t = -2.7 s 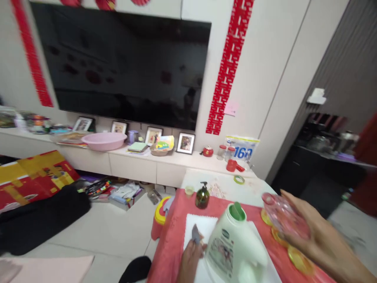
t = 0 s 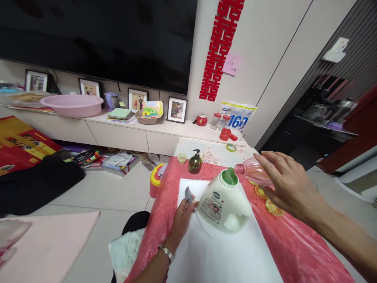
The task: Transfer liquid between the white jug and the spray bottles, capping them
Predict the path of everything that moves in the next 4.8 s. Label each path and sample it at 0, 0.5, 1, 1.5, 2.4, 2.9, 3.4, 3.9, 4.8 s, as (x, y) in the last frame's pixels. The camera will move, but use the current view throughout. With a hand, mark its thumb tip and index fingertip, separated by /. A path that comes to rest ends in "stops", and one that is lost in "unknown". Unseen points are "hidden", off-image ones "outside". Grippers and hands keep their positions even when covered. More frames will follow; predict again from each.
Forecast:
right hand: (266, 177)/(257, 157) (267, 177)/(256, 156) (268, 176)/(255, 156) (266, 174)/(255, 155) (270, 173)/(255, 153) (272, 173)/(255, 153) (272, 172)/(257, 152) stops

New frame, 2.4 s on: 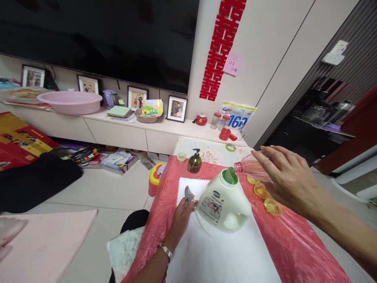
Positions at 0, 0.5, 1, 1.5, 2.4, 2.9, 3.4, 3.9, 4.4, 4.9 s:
clear pink spray bottle: (254, 167) (255, 167) (256, 166) (257, 166) (257, 164) (258, 164) (258, 164) stops
right hand: (270, 173)/(256, 153) (272, 173)/(256, 153) (272, 172)/(258, 152) (273, 172)/(257, 153) (273, 170)/(259, 151) (276, 169)/(261, 151) (276, 168)/(261, 151) (276, 168)/(261, 151) (277, 165)/(260, 149) (276, 164)/(260, 149)

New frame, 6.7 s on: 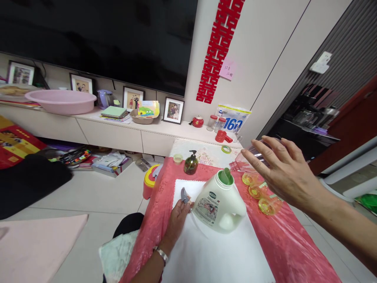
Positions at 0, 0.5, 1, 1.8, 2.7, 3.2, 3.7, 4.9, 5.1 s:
clear pink spray bottle: (247, 159) (245, 158) (245, 158) (245, 158) (281, 206) (256, 280) outside outside outside
gray and pink trigger spray head: (185, 195) (185, 196) (185, 196) (185, 195) (180, 197) (179, 204) (210, 217) (245, 236) (249, 232)
left hand: (190, 202)/(191, 198) (190, 202)/(191, 199) (190, 202)/(191, 198) (190, 202)/(190, 199) (184, 199)/(184, 198) (187, 218)/(185, 204) (224, 230)/(215, 215) (259, 256)/(252, 243) (265, 254)/(257, 241)
right hand: (263, 163)/(246, 152) (257, 163)/(243, 153) (255, 162)/(241, 154) (253, 163)/(240, 155) (275, 215)/(279, 185) outside/(251, 248) outside/(265, 263) outside/(254, 259) outside/(252, 256)

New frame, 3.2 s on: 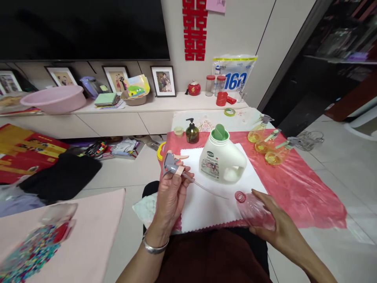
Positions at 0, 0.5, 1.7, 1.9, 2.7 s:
clear pink spray bottle: (255, 211) (261, 218) (252, 220) (251, 217) (249, 217)
gray and pink trigger spray head: (174, 165) (203, 170) (242, 182) stops
left hand: (180, 174)/(181, 165) (216, 179)/(209, 169) (254, 194)/(250, 186) (258, 192)/(253, 184) (253, 194)/(250, 188)
right hand: (250, 220)/(252, 191) (259, 229)/(263, 200) (251, 232)/(254, 198) stops

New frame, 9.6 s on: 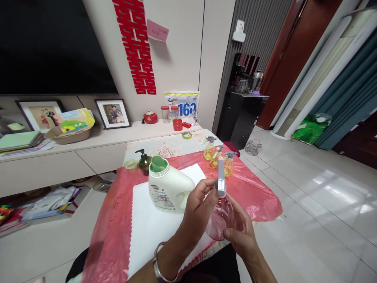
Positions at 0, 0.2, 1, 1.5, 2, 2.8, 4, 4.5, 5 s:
clear pink spray bottle: (220, 219) (221, 221) (223, 226) (226, 225) (220, 224) (230, 211) hidden (178, 162) (178, 162)
gray and pink trigger spray head: (221, 180) (219, 183) (228, 190) (225, 203) (218, 192) (243, 184) hidden (172, 148) (172, 148)
left hand: (223, 189)/(221, 186) (228, 195)/(220, 191) (233, 203)/(227, 192) (233, 203)/(224, 199) (232, 205)/(222, 198) (187, 236)/(194, 228) (151, 220)/(151, 211) (153, 221)/(152, 207) (153, 222)/(152, 206)
right hand: (226, 232)/(223, 193) (224, 237)/(222, 195) (228, 241)/(224, 197) (230, 250)/(223, 200) (229, 242)/(221, 199) (236, 225)/(233, 190) unknown

